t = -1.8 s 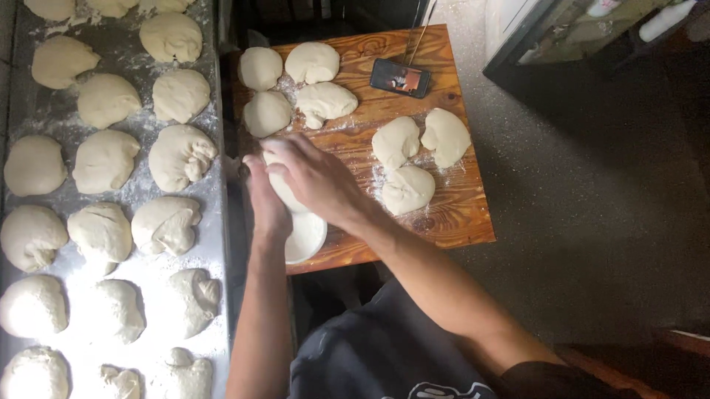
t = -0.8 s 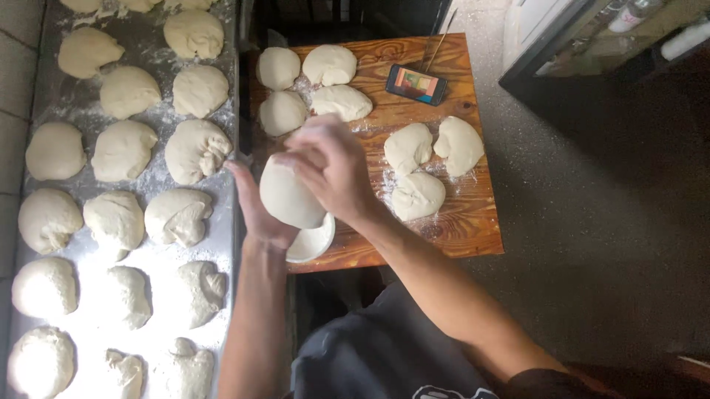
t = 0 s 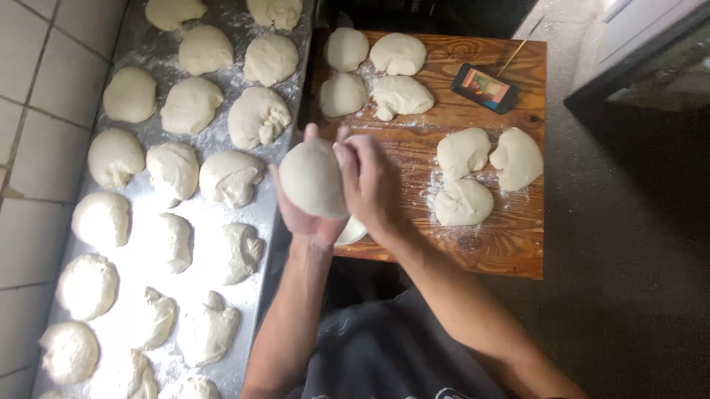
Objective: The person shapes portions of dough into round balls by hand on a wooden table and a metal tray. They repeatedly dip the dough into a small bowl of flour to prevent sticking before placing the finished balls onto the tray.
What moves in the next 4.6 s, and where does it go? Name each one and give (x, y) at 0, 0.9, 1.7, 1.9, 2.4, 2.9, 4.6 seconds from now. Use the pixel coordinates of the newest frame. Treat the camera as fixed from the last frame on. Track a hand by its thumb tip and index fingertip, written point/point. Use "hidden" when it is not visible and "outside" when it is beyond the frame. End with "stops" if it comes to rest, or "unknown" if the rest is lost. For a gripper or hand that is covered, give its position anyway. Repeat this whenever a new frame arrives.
dough ball: (314, 178) (392, 186) (409, 178) (404, 166) (405, 172) (410, 181) (411, 179)
left hand: (271, 160)/(307, 127) (390, 199)/(405, 193) (393, 181)/(392, 161) (413, 184)/(415, 167) (415, 184)/(416, 166) (403, 191)/(401, 169) (411, 188)/(402, 159)
right hand: (342, 147)/(345, 149) (412, 158)/(378, 160) (456, 141)/(412, 126) (440, 149)/(399, 129) (438, 155)/(398, 134) (428, 152)/(395, 135) (440, 151)/(400, 144)

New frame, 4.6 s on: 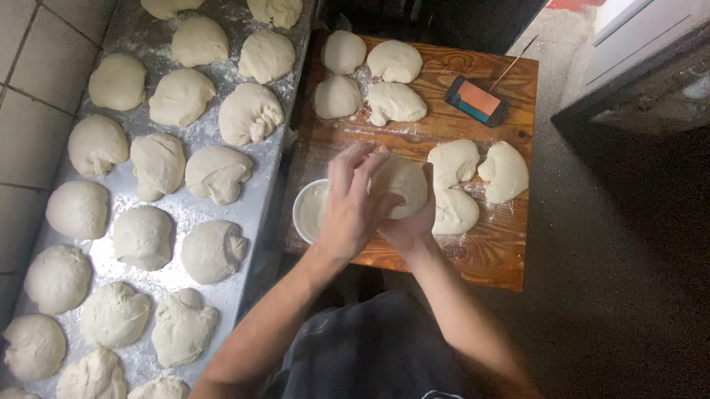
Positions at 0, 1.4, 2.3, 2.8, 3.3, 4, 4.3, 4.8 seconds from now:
dough ball: (397, 187) (391, 185) (386, 177) (375, 200) (432, 218) (326, 215) (331, 209) (323, 212)
left hand: (397, 197)/(389, 167) (388, 192)/(397, 180) (397, 198)/(406, 181) (359, 194)/(330, 120) (411, 186)/(430, 141) (278, 210)/(288, 201) (309, 223)/(305, 213) (278, 265)/(290, 249)
right hand: (427, 161)/(389, 152) (430, 155)/(397, 134) (410, 155)/(392, 125) (416, 165)/(366, 157) (454, 192)/(417, 186) (328, 189)/(337, 193) (316, 208)/(333, 199) (318, 196)/(308, 195)

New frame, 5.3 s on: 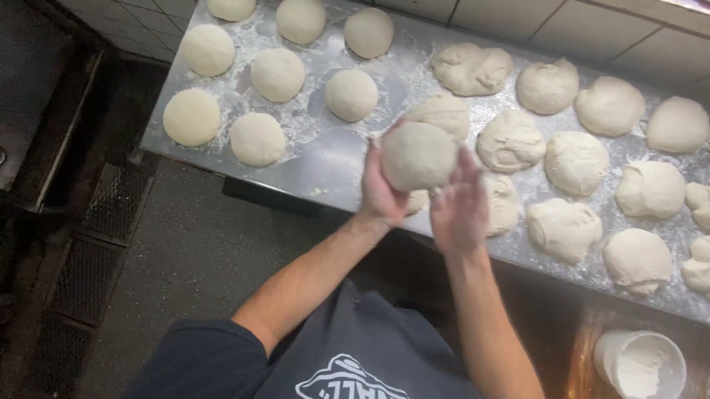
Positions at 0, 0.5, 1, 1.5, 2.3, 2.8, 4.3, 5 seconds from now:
dough ball: (418, 156) (316, 143) (320, 146) (331, 144) (331, 144) (331, 144) (331, 144) hidden
dough portion: (473, 68) (473, 68) (473, 68) (473, 68) (473, 68) (473, 68) (570, 64) outside
left hand: (378, 134)/(404, 115) (294, 131)/(315, 118) (331, 124)/(341, 119) (399, 32)/(412, 38) (392, 135)/(404, 124) (416, 55)/(425, 35) outside/(581, 8) outside
right hand: (481, 167)/(464, 142) (355, 133)/(356, 132) (357, 137)/(359, 136) (485, 121)/(474, 99) outside/(697, 341) (462, 45)/(433, 45) (628, 35)/(617, 26) outside

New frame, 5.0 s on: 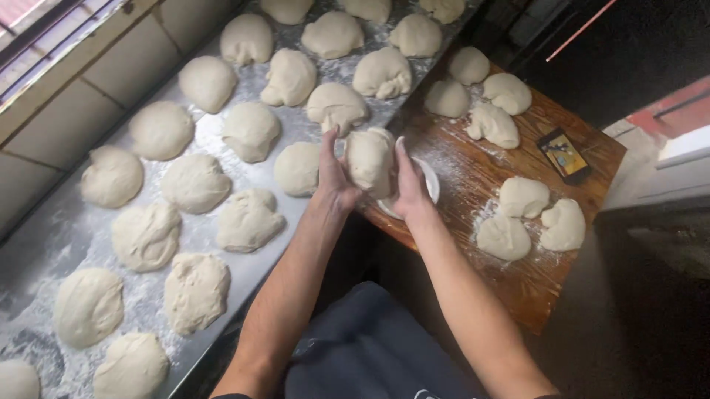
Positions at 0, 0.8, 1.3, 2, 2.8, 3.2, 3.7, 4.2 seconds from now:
dough portion: (369, 162) (432, 178) (409, 188) (452, 150) (426, 146) (430, 141) (436, 139) (404, 156)
left hand: (345, 124)/(372, 133) (429, 145)/(431, 163) (373, 162)/(380, 178) (449, 106)/(449, 120) (426, 102)/(448, 114) (424, 103)/(460, 115) (425, 95)/(464, 105) (400, 128)/(420, 125)
right hand: (395, 133)/(385, 137) (479, 162)/(449, 160) (405, 191)/(414, 173) (489, 127)/(466, 127) (478, 129)/(456, 133) (486, 111)/(477, 115) (501, 110)/(483, 115) (486, 145)/(477, 152)

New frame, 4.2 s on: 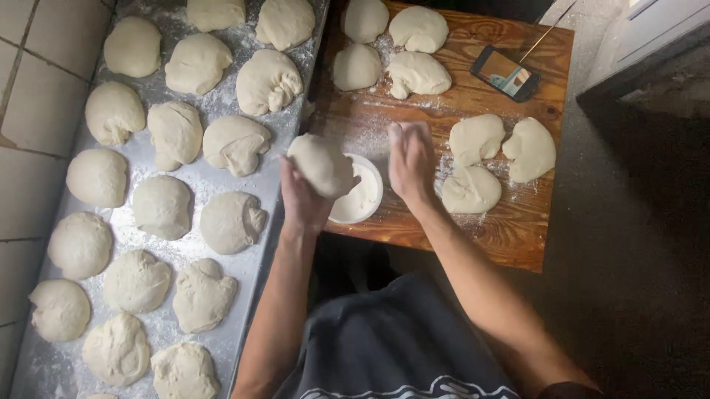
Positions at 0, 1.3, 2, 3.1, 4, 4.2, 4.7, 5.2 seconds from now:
dough portion: (322, 165) (364, 150) (373, 144) (376, 141) (379, 149) (390, 156) (387, 144) (388, 150)
left hand: (289, 152)/(314, 132) (370, 162)/(368, 136) (374, 156)/(344, 109) (386, 160)/(393, 136) (394, 168)/(392, 147) (381, 154)/(385, 144) (391, 169)/(402, 148) (387, 157)/(388, 132)
right hand: (392, 126)/(391, 132) (392, 127)/(344, 118) (416, 116)/(376, 97) (399, 108)/(350, 107) (427, 140)/(372, 125) (425, 117)/(384, 104) (420, 127)/(394, 108) (418, 131)/(381, 118)

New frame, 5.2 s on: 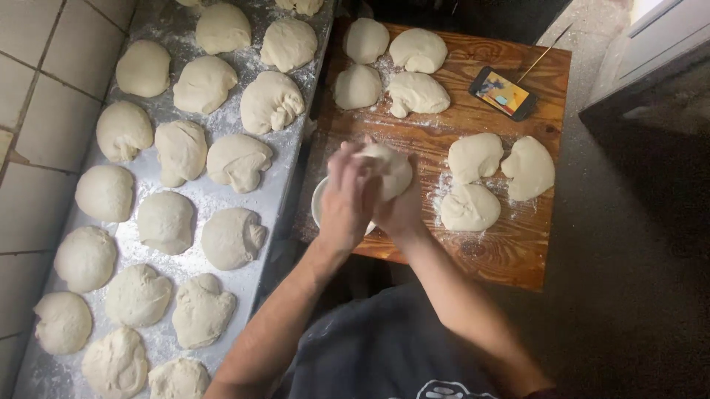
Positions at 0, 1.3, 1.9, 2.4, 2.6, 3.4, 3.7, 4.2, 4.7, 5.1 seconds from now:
dough portion: (383, 173) (380, 178) (383, 177) (377, 168) (378, 178) (367, 178) (360, 162) (347, 160) (353, 156) (353, 161)
left hand: (381, 181)/(381, 157) (373, 180)/(365, 170) (391, 198)/(393, 183) (387, 192)/(390, 173) (379, 187)/(354, 157) (351, 174)/(343, 160) (349, 171)/(350, 157) (346, 159)/(347, 147) (340, 157)/(345, 139) (339, 148)/(333, 135)
right hand: (413, 153)/(377, 141) (413, 159)/(376, 147) (419, 148)/(373, 132) (388, 150)/(369, 127) (413, 149)/(367, 137) (400, 152)/(355, 137) (390, 148)/(352, 132) (379, 144)/(348, 141) (389, 131)/(343, 128) (367, 137)/(339, 131)

